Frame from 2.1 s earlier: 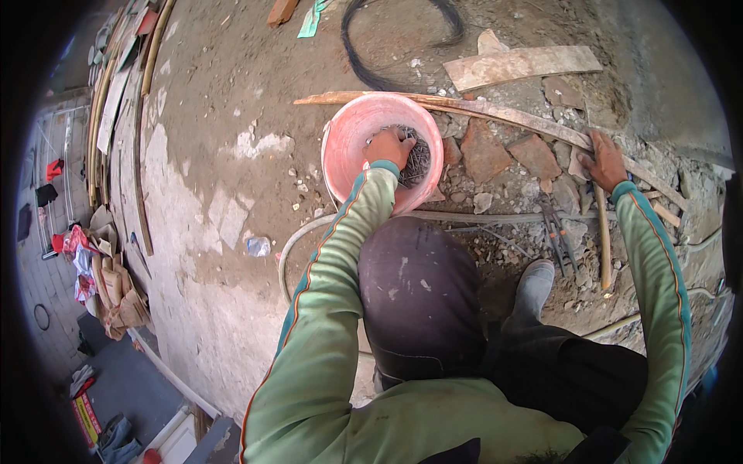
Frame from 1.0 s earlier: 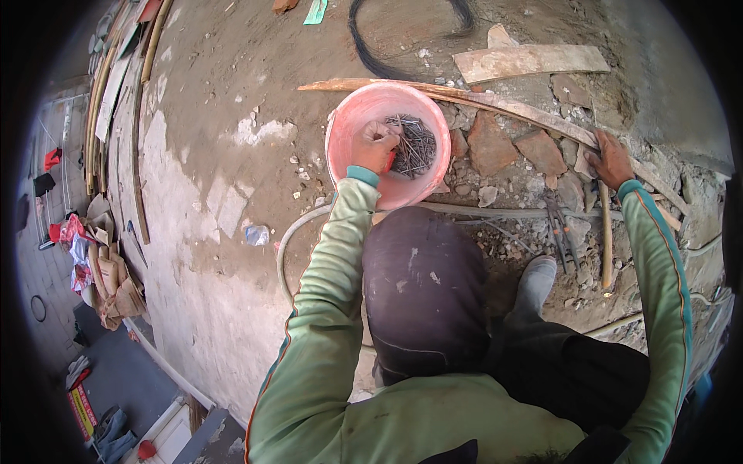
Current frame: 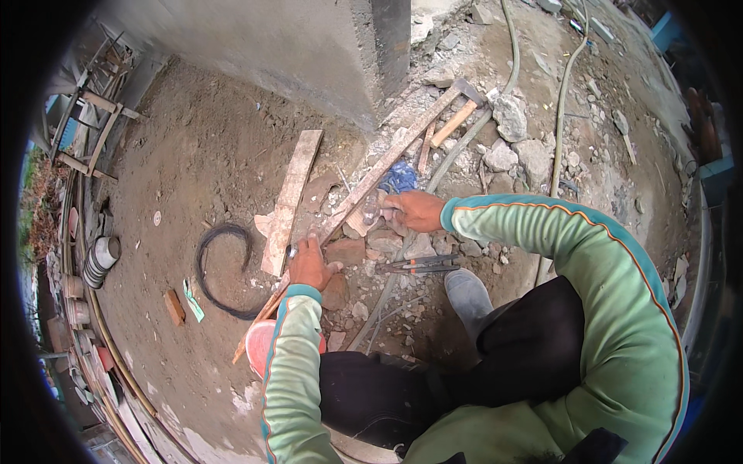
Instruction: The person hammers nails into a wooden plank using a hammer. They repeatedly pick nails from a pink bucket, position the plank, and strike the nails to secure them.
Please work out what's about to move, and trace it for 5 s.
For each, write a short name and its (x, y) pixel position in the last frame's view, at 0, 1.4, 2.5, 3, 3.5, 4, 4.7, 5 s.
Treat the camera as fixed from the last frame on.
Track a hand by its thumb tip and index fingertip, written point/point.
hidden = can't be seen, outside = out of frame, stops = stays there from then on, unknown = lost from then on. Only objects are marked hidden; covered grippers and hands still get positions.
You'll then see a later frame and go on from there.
long narrow wooden plank with pointed end: (346, 209) (287, 267) (373, 356) (376, 325) (358, 318) (371, 307) (387, 336) (388, 340)
left hand: (338, 261)/(314, 235) (276, 306)/(269, 314) (346, 416)/(350, 409) (363, 319)/(342, 309) (350, 295)/(344, 286) (340, 269)/(334, 259) (364, 296)/(360, 298) (371, 302)/(365, 306)
right hand: (391, 219)/(383, 207) (427, 163)/(425, 154) (356, 213)/(356, 202) (357, 225)/(358, 217) (347, 221)/(348, 213) (339, 259)/(341, 253) (350, 264)/(333, 261) (357, 267)/(339, 269)

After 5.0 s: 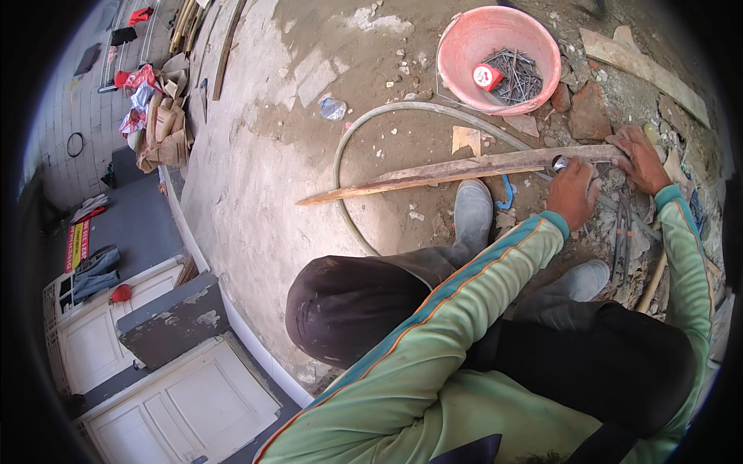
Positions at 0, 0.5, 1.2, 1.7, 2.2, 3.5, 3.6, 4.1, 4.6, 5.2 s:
long narrow wooden plank with pointed end: (478, 166) (468, 167) (513, 154) (489, 143) (476, 140) (486, 137) stops
hammer with wooden handle: (658, 273) (658, 273) (658, 273) (667, 231) (661, 207) (639, 200) (639, 198) (630, 169) stops
left hand: (595, 183)/(590, 174) (584, 172)/(579, 160) (558, 142)/(549, 135) (518, 126)/(509, 117) (508, 122)/(502, 112) (549, 107)/(539, 103) (548, 107)/(539, 102) (581, 115)/(576, 112) (581, 119)/(576, 114) (583, 126)/(576, 119)
right hand: (620, 161)/(613, 136) (620, 158)/(616, 133) (687, 172)/(695, 162) (648, 257)/(668, 246) (645, 229)/(649, 216) (628, 228)/(638, 211) (627, 225)/(638, 207) (623, 191)/(628, 175) (621, 190)/(629, 174) (630, 206)/(639, 176)

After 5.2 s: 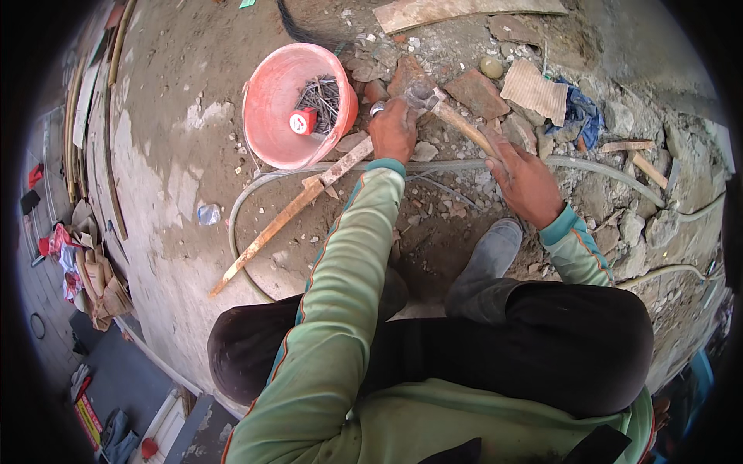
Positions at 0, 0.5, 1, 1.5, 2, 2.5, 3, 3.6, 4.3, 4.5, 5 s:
hammer with wooden handle: (471, 135) (471, 131) (471, 131) (505, 122) (471, 128) (473, 122) (468, 124) (546, 149) (531, 167) (465, 124) (540, 153)
left hand: (416, 108)/(406, 105) (418, 110)/(411, 107) (418, 114)/(407, 107) (398, 128)/(379, 127) (400, 127)/(379, 126) (402, 127)/(381, 127) (401, 127)/(381, 127) (393, 135)/(375, 121) (398, 120)/(382, 122) (401, 120)/(383, 120) (411, 138)/(390, 124)
right hand: (493, 164)/(489, 127) (496, 163)/(490, 126) (493, 163)/(491, 132) (515, 158)/(517, 119) (493, 159)/(492, 128) (494, 153)/(497, 131) (489, 155)/(493, 136) (538, 177)/(534, 166) (519, 182)/(525, 145) (490, 155)/(492, 130) (522, 182)/(522, 178)

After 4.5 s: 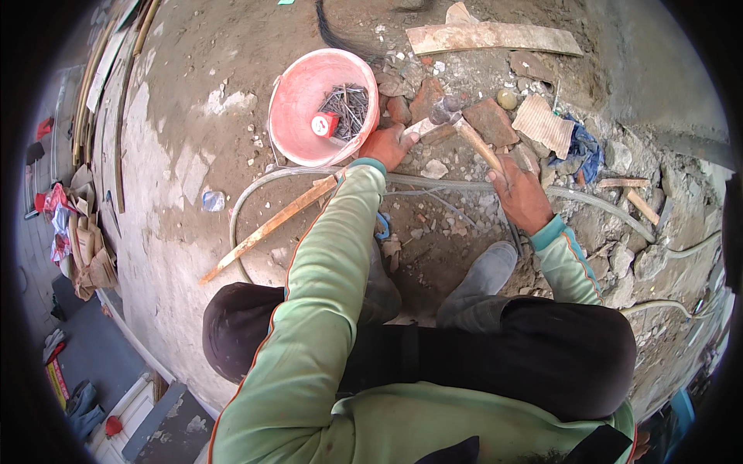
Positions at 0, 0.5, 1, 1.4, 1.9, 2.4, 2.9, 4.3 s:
long narrow wooden plank with pointed end: (330, 181) (349, 188) (540, 176) (538, 190) (572, 109) (578, 67) (566, 68) (579, 54)
hammer with wooden handle: (479, 146) (541, 180) (582, 208) (622, 201) (634, 137) (641, 119) (628, 199) (642, 197)
left hand: (417, 137)/(400, 136) (425, 156)/(407, 140) (592, 190)/(580, 165) (457, 211)/(455, 166) (442, 108)/(429, 77) (449, 52)/(428, 18) (473, 45)/(448, 7) (486, 17)/outside
right hand: (497, 177)/(502, 155) (523, 206)/(523, 203) (568, 195)/(569, 194) (639, 184)/(634, 183) (659, 133)/(649, 125) (666, 123)/(649, 113) (649, 200)/(639, 192) (665, 207)/(654, 196)

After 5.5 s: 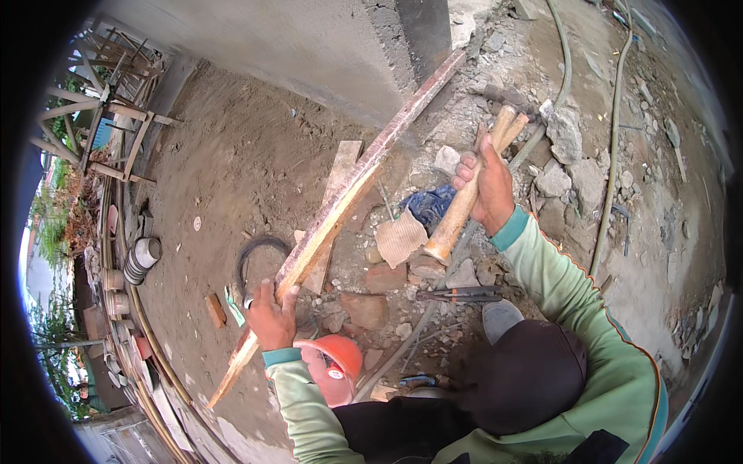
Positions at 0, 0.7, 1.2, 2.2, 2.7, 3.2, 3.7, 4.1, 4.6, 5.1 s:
long narrow wooden plank with pointed end: (337, 209) (348, 219) (334, 223) (340, 212) (335, 210) (335, 212) (329, 210) (330, 204) (326, 213) (326, 211)
hammer with wooden handle: (476, 174) (529, 253) (430, 197) (406, 208) (405, 211) (450, 205) (494, 144) (474, 133) (499, 137) (526, 168)
left hand: (296, 287)/(273, 280) (297, 306)/(280, 297) (295, 309)/(278, 293) (311, 251)/(319, 273) (301, 251)/(312, 269) (297, 249)/(308, 269) (295, 250)/(307, 271) (304, 251)/(311, 269) (297, 258)/(304, 272) (292, 248)/(303, 267)
right hand: (489, 135)/(480, 148) (518, 260)/(510, 269) (413, 198)/(405, 205) (387, 212)/(380, 219) (384, 215)/(378, 222) (439, 206)/(422, 211) (491, 135)/(475, 139) (466, 125)/(450, 134) (489, 128)/(470, 137) (521, 164)/(495, 166)

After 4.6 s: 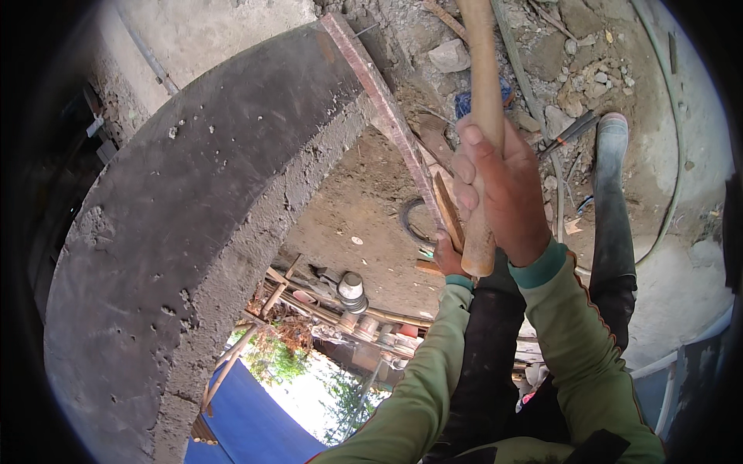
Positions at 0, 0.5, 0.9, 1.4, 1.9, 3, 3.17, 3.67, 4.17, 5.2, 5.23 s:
long narrow wooden plank with pointed end: (424, 180) (423, 181) (421, 185) (422, 184) (423, 186) (432, 171) (441, 175) (447, 185) (460, 252) (476, 301) (476, 303)
hammer with wooden handle: (488, 104) (540, 107) (481, 106) (511, 108) (537, 100) (599, 143) (617, 106) (623, 79) hidden hidden hidden
left hand: (446, 231)/(457, 226) (436, 233)/(453, 226) (436, 232)/(453, 225) (437, 233)/(453, 226) (435, 236)/(454, 232) (474, 227)/(446, 224) (473, 227)/(446, 227) (473, 217)/(441, 214) (479, 254)/(458, 253) (472, 326)/(473, 297) (471, 327)/(470, 299)
right hand: (475, 125)/(465, 132) (535, 121)/(512, 130) (484, 122)/(470, 137) (510, 126)/(488, 137) (533, 106)/(505, 120) (579, 160)/(581, 171) (618, 142)/(622, 123) (636, 136)/(626, 112) (460, 201)/(465, 193) (518, 237)/(515, 234) (517, 235)/(515, 231)

